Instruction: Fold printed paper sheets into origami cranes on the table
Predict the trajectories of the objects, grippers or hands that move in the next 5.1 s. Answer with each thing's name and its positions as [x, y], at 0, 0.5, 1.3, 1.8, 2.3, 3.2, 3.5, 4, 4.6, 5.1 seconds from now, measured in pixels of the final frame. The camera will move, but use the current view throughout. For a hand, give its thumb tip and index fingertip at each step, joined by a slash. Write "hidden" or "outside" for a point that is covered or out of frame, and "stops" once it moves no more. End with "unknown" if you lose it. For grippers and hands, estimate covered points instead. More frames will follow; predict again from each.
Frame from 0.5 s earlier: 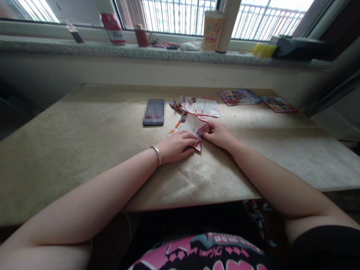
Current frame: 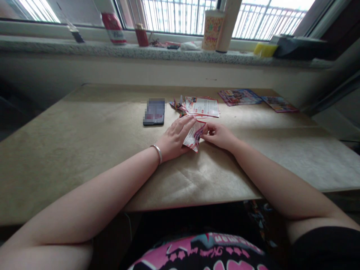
partly folded printed paper sheet: [193, 134] [191, 137] [192, 132] [193, 131] [194, 130] [192, 122] stops
left hand: [192, 146]/[197, 120] [193, 144]/[195, 117] [188, 133]/[190, 130] [190, 133]/[193, 129] [190, 130]/[192, 131] [194, 129]/[191, 131] [193, 129]/[190, 130] [191, 129]/[188, 130] stops
right hand: [200, 136]/[203, 137] [199, 137]/[199, 138] [195, 136]/[194, 132] [194, 134]/[195, 133] [194, 134]/[193, 131] [197, 130]/[197, 129] [200, 128]/[198, 128] [200, 126]/[199, 125] [200, 127]/[201, 128] [200, 128]/[202, 129]

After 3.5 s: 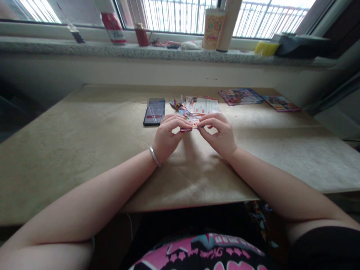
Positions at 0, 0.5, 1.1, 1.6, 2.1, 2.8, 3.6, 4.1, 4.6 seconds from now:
partly folded printed paper sheet: [193, 121] [193, 122] [193, 121] [193, 121] [194, 122] [193, 126] stops

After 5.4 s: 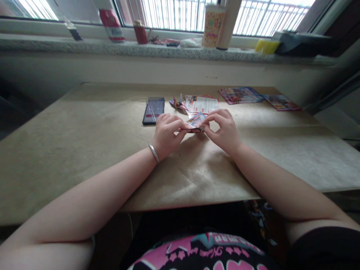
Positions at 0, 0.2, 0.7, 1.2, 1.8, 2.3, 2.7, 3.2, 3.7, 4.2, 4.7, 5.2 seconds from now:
partly folded printed paper sheet: [195, 123] [195, 123] [195, 114] [194, 125] [193, 127] stops
left hand: [188, 128]/[185, 132] [190, 128]/[186, 132] [184, 123]/[183, 120] [185, 130]/[189, 136] [182, 132]/[183, 130] [190, 140]/[189, 139] [192, 141]/[190, 140] [191, 141]/[190, 141] [190, 140]/[190, 139] [190, 138]/[190, 140] [192, 140]/[192, 139] [193, 142]/[194, 141]
right hand: [205, 125]/[204, 126] [201, 129]/[200, 130] [205, 124]/[203, 127] [204, 126]/[206, 108] [205, 133]/[203, 136] [206, 133]/[201, 135] [203, 132]/[201, 133] [210, 123]/[202, 123] [212, 128]/[204, 130] [202, 126]/[200, 120] [200, 124]/[202, 121] [200, 125]/[200, 123]

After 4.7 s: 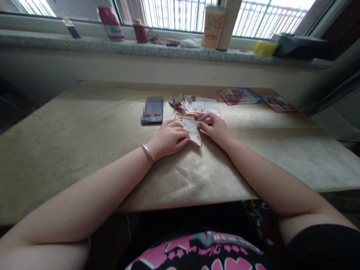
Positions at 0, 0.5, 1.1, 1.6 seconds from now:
right hand: [199, 124]/[201, 121] [198, 125]/[198, 124] [199, 125]/[200, 123] [198, 128]/[203, 129]

